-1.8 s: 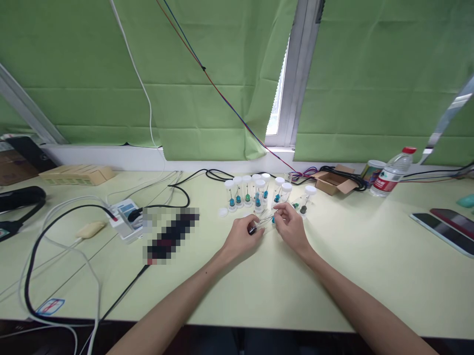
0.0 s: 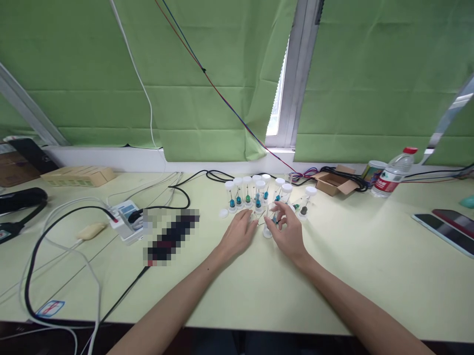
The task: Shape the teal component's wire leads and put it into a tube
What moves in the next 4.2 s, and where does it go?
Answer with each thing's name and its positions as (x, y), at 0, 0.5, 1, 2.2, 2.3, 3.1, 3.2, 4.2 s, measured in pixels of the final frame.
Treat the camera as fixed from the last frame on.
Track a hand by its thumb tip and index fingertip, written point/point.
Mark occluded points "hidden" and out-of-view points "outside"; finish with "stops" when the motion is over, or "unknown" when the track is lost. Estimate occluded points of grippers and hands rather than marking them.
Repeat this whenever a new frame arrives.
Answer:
clear tube with dark component: (270, 221) (267, 222) (265, 224) (260, 229) (260, 229) (257, 227) (257, 227) (257, 232)
left hand: (256, 220)/(255, 211) (250, 224)/(259, 222) (253, 214)/(258, 215) (243, 203)/(248, 206) (244, 203)/(249, 207) (245, 204)/(253, 213) (245, 204)/(253, 214) (252, 212)/(248, 224)
right hand: (268, 217)/(273, 203) (262, 225)/(264, 221) (260, 226)/(263, 227) (257, 233)/(258, 231) (257, 233)/(259, 232) (258, 237)/(260, 237) stops

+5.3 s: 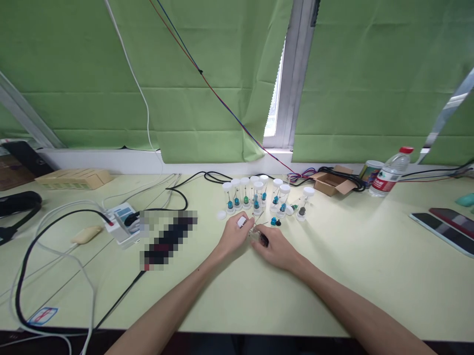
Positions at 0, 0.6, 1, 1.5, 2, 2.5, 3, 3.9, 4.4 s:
clear tube with dark component: (256, 235) (256, 234) (256, 234) (256, 233) (256, 231) (271, 216) (274, 213) (279, 213) (279, 215)
white tube cap: (241, 222) (241, 222) (241, 222) (243, 221) (244, 218) (265, 203) (271, 201) (280, 202) (281, 204)
left hand: (255, 218)/(248, 227) (253, 219)/(246, 227) (253, 219)/(247, 227) (254, 216)/(253, 220) (248, 214)/(251, 213) (255, 219)/(254, 224) (256, 223)/(257, 227) (259, 228)/(261, 231) (259, 229)/(261, 232)
right hand: (256, 243)/(259, 243) (256, 243)/(259, 243) (256, 243)/(259, 242) (256, 241)/(259, 239) (253, 237)/(258, 238) (264, 219)/(269, 220) (267, 217)/(270, 214) (271, 216)/(277, 210) (274, 214)/(283, 199)

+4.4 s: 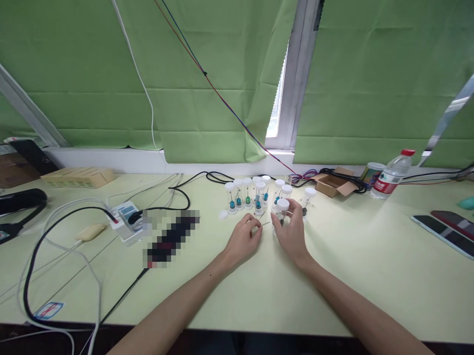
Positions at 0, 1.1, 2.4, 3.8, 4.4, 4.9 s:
clear tube with dark component: (281, 215) (299, 216) stops
white tube cap: (283, 204) (303, 203) stops
teal component: (275, 222) (275, 222) (275, 222) (275, 222) (270, 221) (256, 228)
left hand: (261, 228)/(262, 232) (259, 226)/(263, 216) (258, 230)/(266, 229) (260, 230)/(266, 231) (258, 230)/(266, 230) (255, 230)/(261, 224)
right hand: (275, 214)/(285, 199) (264, 228)/(259, 220) (266, 234)/(261, 234) (273, 231)/(275, 232) (263, 235)/(266, 221) (261, 239)/(252, 224)

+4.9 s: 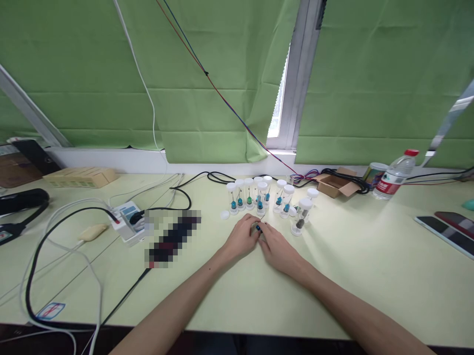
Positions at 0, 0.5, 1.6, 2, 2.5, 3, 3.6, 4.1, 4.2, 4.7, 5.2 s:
teal component: (258, 229) (260, 228) (241, 215) (248, 229) (251, 232) (251, 232) (251, 232) (252, 231) hidden hidden hidden
left hand: (257, 230)/(263, 225) (258, 228)/(262, 229) (248, 213)/(247, 215) (256, 231)/(257, 235) (247, 223)/(250, 226) (247, 224)/(248, 228) (250, 217)/(249, 224) (258, 227)/(259, 233) (258, 228)/(259, 234) (259, 232)/(258, 240) (252, 223)/(253, 229)
right hand: (263, 239)/(254, 225) (266, 233)/(257, 225) (267, 235)/(267, 237) (269, 235)/(268, 239) (271, 234)/(269, 235) (266, 232)/(266, 234) (267, 234)/(266, 234) (266, 234)/(265, 234) (266, 234)/(265, 234) (267, 232)/(262, 229) (262, 230)/(257, 232)

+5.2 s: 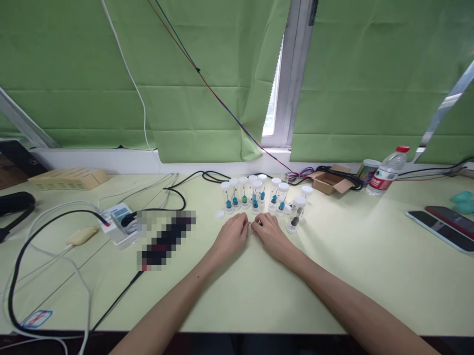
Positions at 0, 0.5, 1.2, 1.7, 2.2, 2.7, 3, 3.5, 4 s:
teal component: hidden (245, 235) (245, 227) (247, 228) (254, 238) (255, 240) stops
left hand: (247, 223)/(247, 229) (250, 223)/(246, 227) (242, 218)/(240, 220) (245, 222)/(243, 222) (258, 225)/(253, 229) (259, 226)/(255, 231) (260, 227)/(254, 231) stops
right hand: (256, 229)/(252, 231) (254, 231)/(251, 234) (260, 227)/(256, 231) (259, 219)/(256, 224) (264, 215)/(263, 219) stops

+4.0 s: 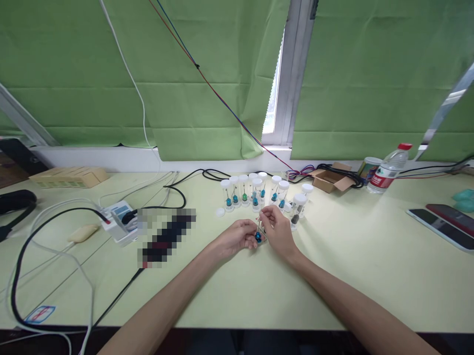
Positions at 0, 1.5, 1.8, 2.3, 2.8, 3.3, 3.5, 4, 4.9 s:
teal component: (258, 237) (251, 220) stops
thin metal lead: (259, 224) (247, 212) (246, 211) (245, 212) (248, 213) stops
left hand: (261, 227)/(256, 230) (250, 216)/(248, 218) (249, 215)/(247, 218) (249, 216)/(247, 218) (251, 217)/(248, 219) (252, 217)/(250, 220) stops
right hand: (262, 214)/(261, 215) (262, 225)/(262, 228) (266, 233)/(264, 232) (276, 239)/(264, 236) (262, 229)/(256, 233) (263, 229)/(256, 233) (262, 229)/(256, 233) (261, 228)/(256, 232) (259, 226)/(257, 233)

